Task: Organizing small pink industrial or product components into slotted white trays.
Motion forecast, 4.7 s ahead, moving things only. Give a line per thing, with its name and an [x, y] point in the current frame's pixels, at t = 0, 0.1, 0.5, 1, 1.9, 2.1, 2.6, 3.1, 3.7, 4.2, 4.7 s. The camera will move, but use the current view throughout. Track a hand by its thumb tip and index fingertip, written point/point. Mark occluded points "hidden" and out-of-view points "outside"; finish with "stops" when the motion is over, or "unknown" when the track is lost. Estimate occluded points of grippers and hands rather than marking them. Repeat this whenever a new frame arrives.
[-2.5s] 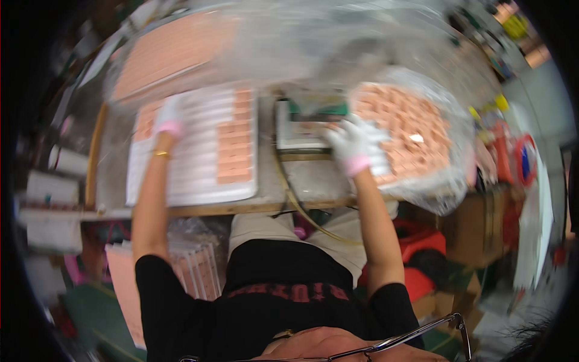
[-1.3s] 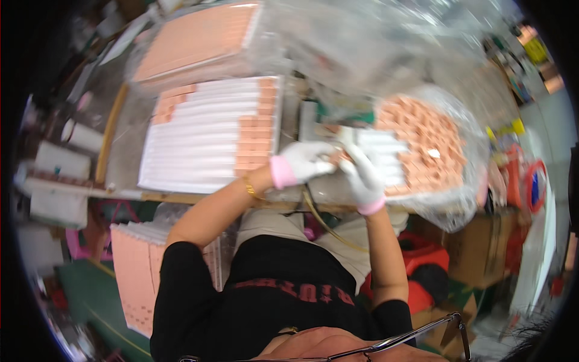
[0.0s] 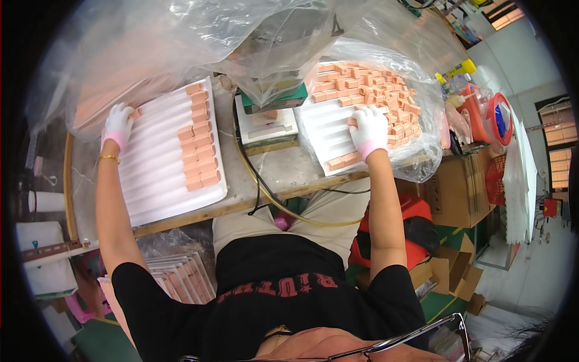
pink square sleeve: hidden hidden [222, 130] [271, 142] [268, 116] hidden hidden hidden hidden hidden hidden
pink round-bore insert: [353, 121] [345, 120] [280, 137] [279, 140] [271, 115] [272, 113] hidden hidden hidden hidden hidden
row of pink square components: hidden hidden hidden hidden [240, 103] [243, 104] [203, 129] [178, 112] [179, 112] [183, 109] [183, 109]
left hand: [130, 119]/[131, 109] [132, 119]/[131, 110] [213, 136]/[214, 122] [269, 151]/[268, 130] [243, 115]/[234, 97] [252, 115]/[240, 102] [207, 137]/[203, 119] [180, 120]/[174, 100] [176, 93]/[176, 82] [165, 87]/[174, 79] [131, 110]/[151, 105]
right hand: [351, 123]/[354, 118] [341, 124]/[345, 117] [281, 146]/[281, 132] [278, 152]/[279, 136] [280, 121]/[288, 113] [277, 121]/[284, 111] [219, 136]/[219, 118] [192, 98]/[182, 95] [220, 137]/[211, 123] [264, 171]/[256, 154] [363, 135]/[366, 121]

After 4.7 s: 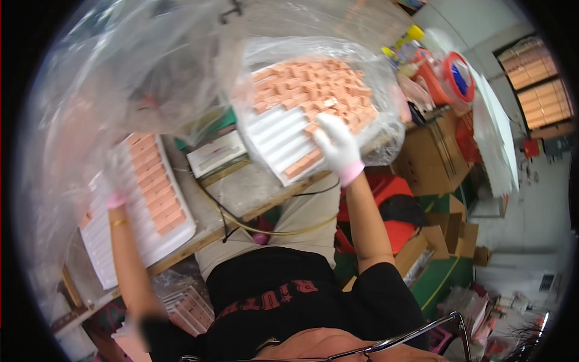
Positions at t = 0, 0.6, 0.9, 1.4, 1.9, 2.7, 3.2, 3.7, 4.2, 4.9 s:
pink round-bore insert: hidden hidden hidden hidden [295, 128] [233, 161] hidden hidden hidden hidden
pink round-bore insert: hidden hidden hidden [275, 136] [278, 138] [278, 138] [271, 150] [264, 163] [258, 176] [258, 182]
pink square sleeve: hidden hidden hidden hidden hidden [224, 167] [244, 165] [262, 164] [257, 177] [257, 183]
left hand: [92, 162]/[110, 151] [67, 240]/[65, 234] [76, 230]/[71, 230] [80, 209]/[79, 214] [86, 178]/[83, 172] [212, 162]/[225, 151] [213, 188]/[218, 173] [256, 174]/[257, 160] [254, 179]/[256, 161] [257, 185]/[257, 168]
right hand: [319, 133]/[319, 119] [310, 113]/[323, 87] [328, 110]/[332, 98] [291, 132]/[285, 122] [302, 130]/[293, 124] [234, 173]/[231, 148] [261, 126]/[266, 105] [268, 169]/[267, 154] [268, 171]/[263, 166] [262, 169]/[259, 157]

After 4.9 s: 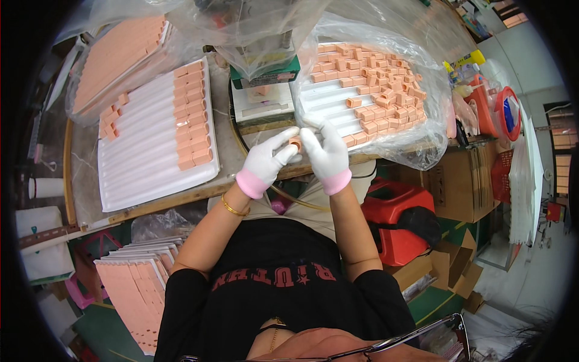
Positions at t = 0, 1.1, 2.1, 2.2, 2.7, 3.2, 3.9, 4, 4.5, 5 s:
pink square sleeve: [294, 144] [289, 142] [285, 155] [285, 154] [279, 140] hidden hidden hidden hidden hidden
pink round-bore insert: hidden hidden hidden hidden hidden [316, 128] [261, 125] [255, 124] [269, 116] [270, 90]
pink square sleeve: hidden hidden hidden hidden hidden hidden [157, 116] [197, 110] [262, 117] hidden
left hand: [293, 146]/[297, 131] [283, 143]/[289, 128] [282, 162]/[291, 138] [282, 162]/[292, 140] [265, 126]/[294, 138] [237, 113]/[254, 119] [149, 108]/[141, 101] [184, 104]/[184, 94] [252, 114]/[271, 106] [163, 100]/[156, 88]
right hand: [303, 131]/[302, 119] [306, 152]/[306, 129] [298, 159]/[294, 148] [295, 160]/[291, 149] [318, 133]/[318, 119] [311, 133]/[311, 116] [269, 133]/[271, 113] [260, 134]/[263, 114] [269, 129]/[275, 108] [267, 94]/[275, 81]

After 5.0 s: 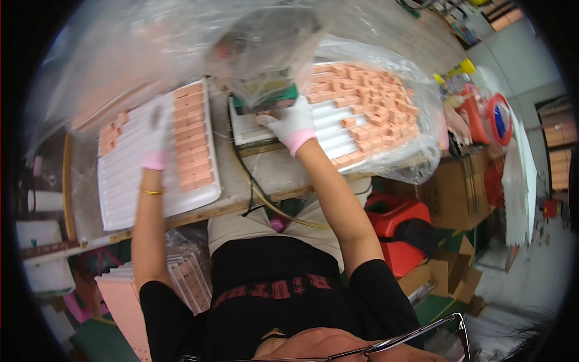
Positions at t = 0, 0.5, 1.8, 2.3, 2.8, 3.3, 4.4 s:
pink round-bore insert: [347, 122] [348, 123] [305, 146] [300, 150] [298, 161] [301, 166] [315, 173]
left hand: [163, 120]/[156, 108] [105, 146]/[102, 134] [301, 160]/[301, 136] [294, 159]/[295, 140] [290, 165]/[293, 150] [296, 175]/[300, 159] [303, 182]/[306, 169]
right hand: [266, 116]/[273, 104] [355, 127]/[351, 112] [299, 160]/[303, 133] [286, 160]/[294, 138] [295, 167]/[293, 149] [304, 164]/[299, 156] [314, 143]/[297, 135]

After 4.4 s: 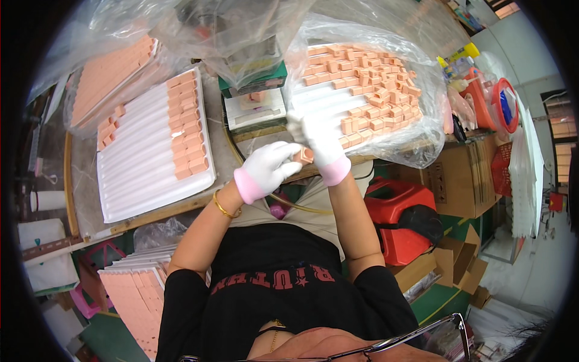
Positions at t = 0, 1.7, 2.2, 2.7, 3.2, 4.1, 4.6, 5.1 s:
pink round-bore insert: hidden [255, 127] [269, 122] [256, 100] stops
pink square sleeve: hidden [205, 123] [261, 125] hidden hidden hidden hidden hidden
pink square sleeve: hidden hidden hidden hidden hidden [251, 132] [268, 133] [286, 131]
pink round-bore insert: hidden hidden hidden hidden hidden [338, 126] [325, 127] [309, 130]
left hand: [296, 165]/[298, 152] [193, 116]/[200, 115] [249, 117]/[267, 118] [189, 107]/[184, 98] [114, 136]/[106, 142] [240, 126]/[249, 120] [255, 129]/[264, 122] [272, 125]/[286, 125]
right hand: [305, 124]/[288, 117] [265, 132]/[266, 115] [268, 137]/[272, 115] [256, 104]/[266, 92] [349, 94]/[345, 87] [336, 130]/[342, 117] [333, 129]/[334, 121] [309, 136]/[323, 106]

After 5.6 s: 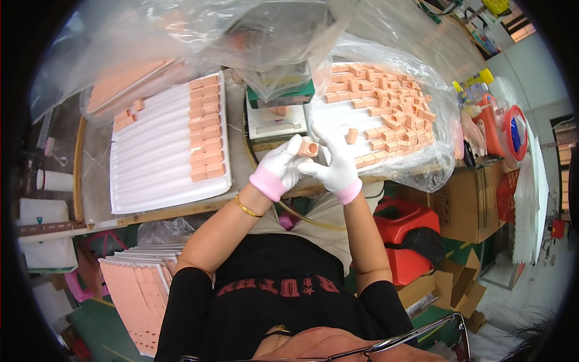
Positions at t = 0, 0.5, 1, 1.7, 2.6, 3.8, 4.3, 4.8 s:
pink round-bore insert: [311, 148] [287, 109] [287, 113] hidden hidden hidden hidden hidden
pink square tube component: hidden hidden hidden [282, 140] [282, 108] hidden hidden hidden
row of pink square components: hidden hidden hidden hidden [249, 92] [291, 129] [280, 140] [159, 230]
left hand: [292, 137]/[309, 138] [233, 115]/[229, 105] [139, 118]/[134, 112] [266, 135]/[278, 140] [250, 106]/[245, 90] [278, 138]/[266, 113] [275, 151]/[277, 129] [171, 235]/[163, 222]
right hand: [301, 161]/[313, 130] [277, 117]/[287, 98] [344, 138]/[351, 129] [290, 146]/[290, 122] [280, 114]/[286, 105] [304, 146]/[306, 124] [293, 152]/[295, 132] [237, 175]/[226, 157]

